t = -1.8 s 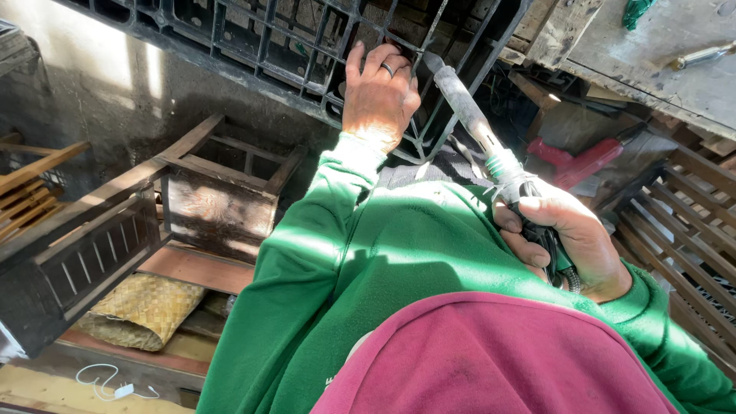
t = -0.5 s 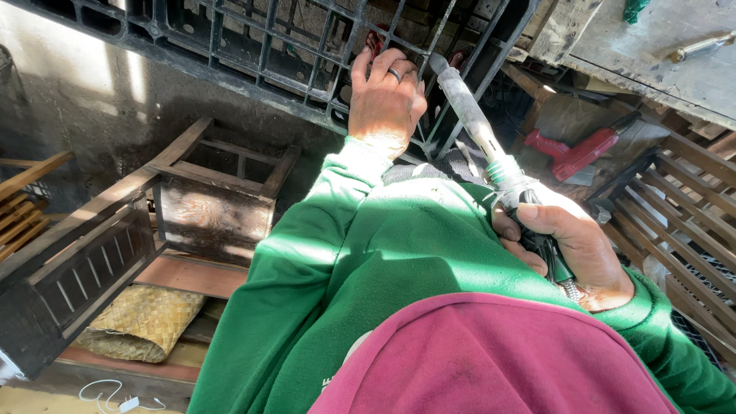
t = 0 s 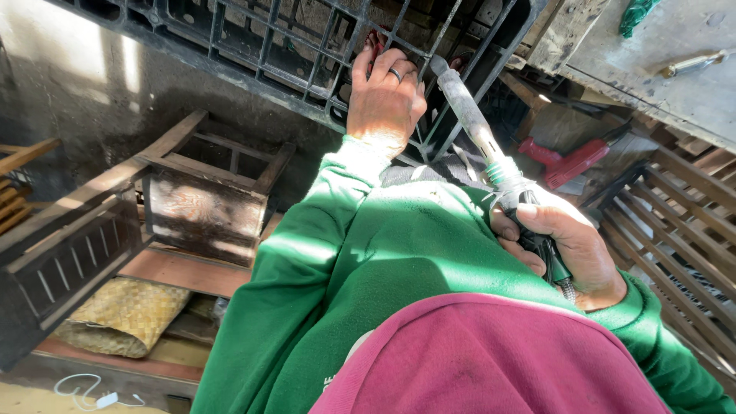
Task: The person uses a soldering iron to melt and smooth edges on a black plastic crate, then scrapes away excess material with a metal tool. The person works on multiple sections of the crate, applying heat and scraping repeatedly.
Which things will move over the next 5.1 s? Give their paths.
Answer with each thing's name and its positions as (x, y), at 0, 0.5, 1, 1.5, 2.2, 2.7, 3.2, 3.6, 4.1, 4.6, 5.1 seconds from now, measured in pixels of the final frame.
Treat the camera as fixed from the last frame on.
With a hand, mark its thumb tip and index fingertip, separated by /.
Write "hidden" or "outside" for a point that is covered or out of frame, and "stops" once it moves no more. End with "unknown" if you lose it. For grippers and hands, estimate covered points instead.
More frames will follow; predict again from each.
soldering iron with green handle: (499, 168) (561, 134) (561, 120) (572, 116) (562, 113) (560, 115) (575, 106) stops
black plastic crate: (311, 48) (387, 54) (420, 46) (428, 40) (461, 8) (455, 21) (444, 29) (433, 35) stops
left hand: (424, 88)/(415, 75) (441, 69)/(427, 61) (447, 72)/(435, 57) (452, 70)/(440, 58) (448, 81)/(433, 71) (445, 87)/(433, 75) (461, 70)/(447, 60) stops
right hand: (529, 207)/(507, 215) (575, 193)/(587, 133) (588, 172)/(591, 121) (598, 168)/(600, 115) (596, 160)/(593, 106) (596, 158)/(593, 110) (607, 150)/(603, 102) (602, 147)/(607, 106) (601, 147)/(604, 108) (609, 146)/(606, 104) (606, 154)/(608, 109)

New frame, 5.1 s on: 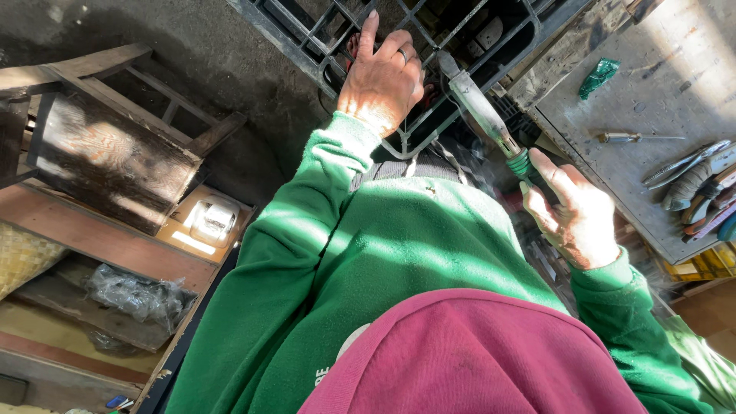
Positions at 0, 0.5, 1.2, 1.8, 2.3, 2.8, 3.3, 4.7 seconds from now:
soldering iron with green handle: (507, 146) (500, 157) (503, 150) (496, 149) (500, 151) (499, 148) (529, 140) (504, 85)
black plastic crate: (408, 34) (407, 36) (402, 30) (395, 18) (391, 22) (393, 27) (400, 29) (416, 35)
right hand: (523, 192)/(533, 153) (520, 194)/(508, 199) (529, 181)/(509, 190) (524, 185)/(503, 181) (523, 182)/(510, 190) (525, 180)/(506, 187) (540, 205)/(557, 146) (561, 137)/(531, 88)

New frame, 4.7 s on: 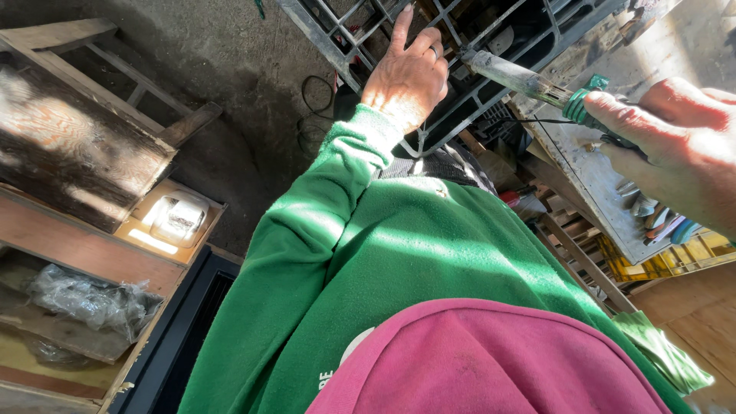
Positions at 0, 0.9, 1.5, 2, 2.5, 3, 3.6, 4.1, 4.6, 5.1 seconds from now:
soldering iron with green handle: (558, 97) (556, 93) (558, 93) (557, 93) (559, 98) (554, 170) (494, 185) (500, 173) (503, 167) (503, 163)
black plastic crate: (449, 40) (453, 45) (457, 44) (456, 45) (454, 43) (393, 36) outside (351, 6) stops
left hand: (445, 79)/(432, 71) (441, 82)/(429, 73) (443, 82)/(430, 72) (443, 81)/(431, 73) (443, 81)/(431, 71) (434, 86)/(424, 75) (429, 85)/(421, 70) (428, 83)/(419, 72) stops
right hand: (608, 150)/(588, 101) (609, 140)/(590, 92) (612, 139)/(592, 91) (610, 139)/(591, 91) (611, 150)/(593, 104) (574, 211)/(561, 181) (515, 216)/(499, 196) (520, 203)/(503, 181) (526, 198)/(506, 180) (525, 195)/(504, 177)

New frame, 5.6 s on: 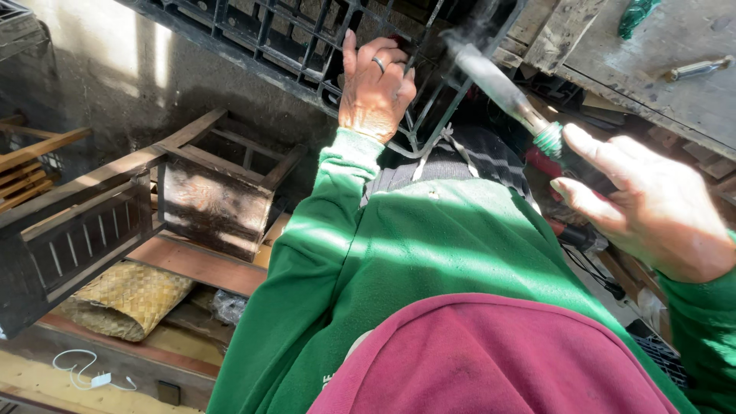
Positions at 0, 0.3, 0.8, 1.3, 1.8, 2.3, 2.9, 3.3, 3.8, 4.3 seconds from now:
soldering iron with green handle: (538, 129) (519, 111) (506, 81) (535, 77) (479, 94) (459, 93) (463, 90) (541, 90) (501, 122) (529, 114)
black plastic crate: (322, 40) (321, 37) (367, 38) (374, 37) (354, 32) (349, 32) (346, 32) (356, 25) (349, 24) (337, 29)
left hand: (413, 74)/(402, 74) (408, 74)/(390, 80) (415, 72)/(392, 79) (412, 74)/(390, 80) (406, 71)/(371, 52) (403, 71)/(368, 46) (403, 71)/(368, 49) (402, 67)/(380, 50) (413, 58)/(396, 62) (408, 57)/(391, 62)
right hand: (558, 187)/(564, 126) (568, 172)/(548, 123) (577, 125)/(534, 84) (614, 128)/(578, 90) (546, 159)/(516, 113) (538, 156)/(499, 108) (531, 149)/(504, 101) (566, 154)/(569, 92) (533, 161)/(513, 135) (547, 161)/(541, 119)

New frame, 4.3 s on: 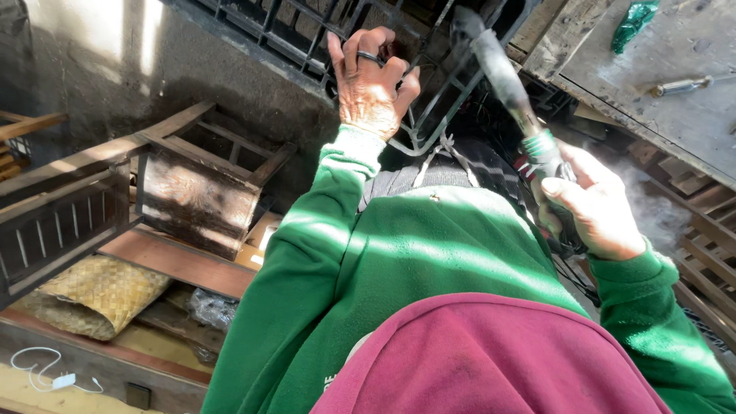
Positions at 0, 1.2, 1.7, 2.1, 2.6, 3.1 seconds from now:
soldering iron with green handle: (534, 136) outside stops
black plastic crate: (351, 40) outside outside outside outside outside
left hand: (418, 72)/(402, 75) (390, 44)/(380, 45) (391, 45)/(386, 46) (426, 9)/(414, 3) (417, 32)/(407, 22) (415, 40)/(407, 31)
right hand: (548, 182)/(544, 140) outside unknown

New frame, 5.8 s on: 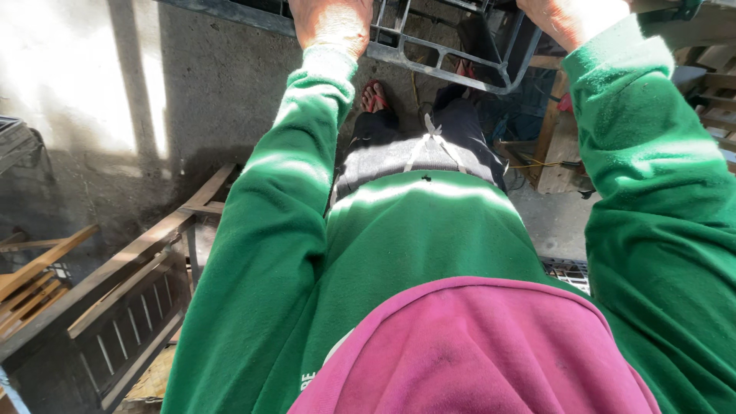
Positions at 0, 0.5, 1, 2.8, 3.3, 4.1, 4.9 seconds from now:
soldering iron with green handle: (679, 9) hidden hidden hidden (518, 170) (512, 124) (516, 117)
black plastic crate: hidden hidden outside (318, 12) (308, 23) (320, 10) (328, 15)

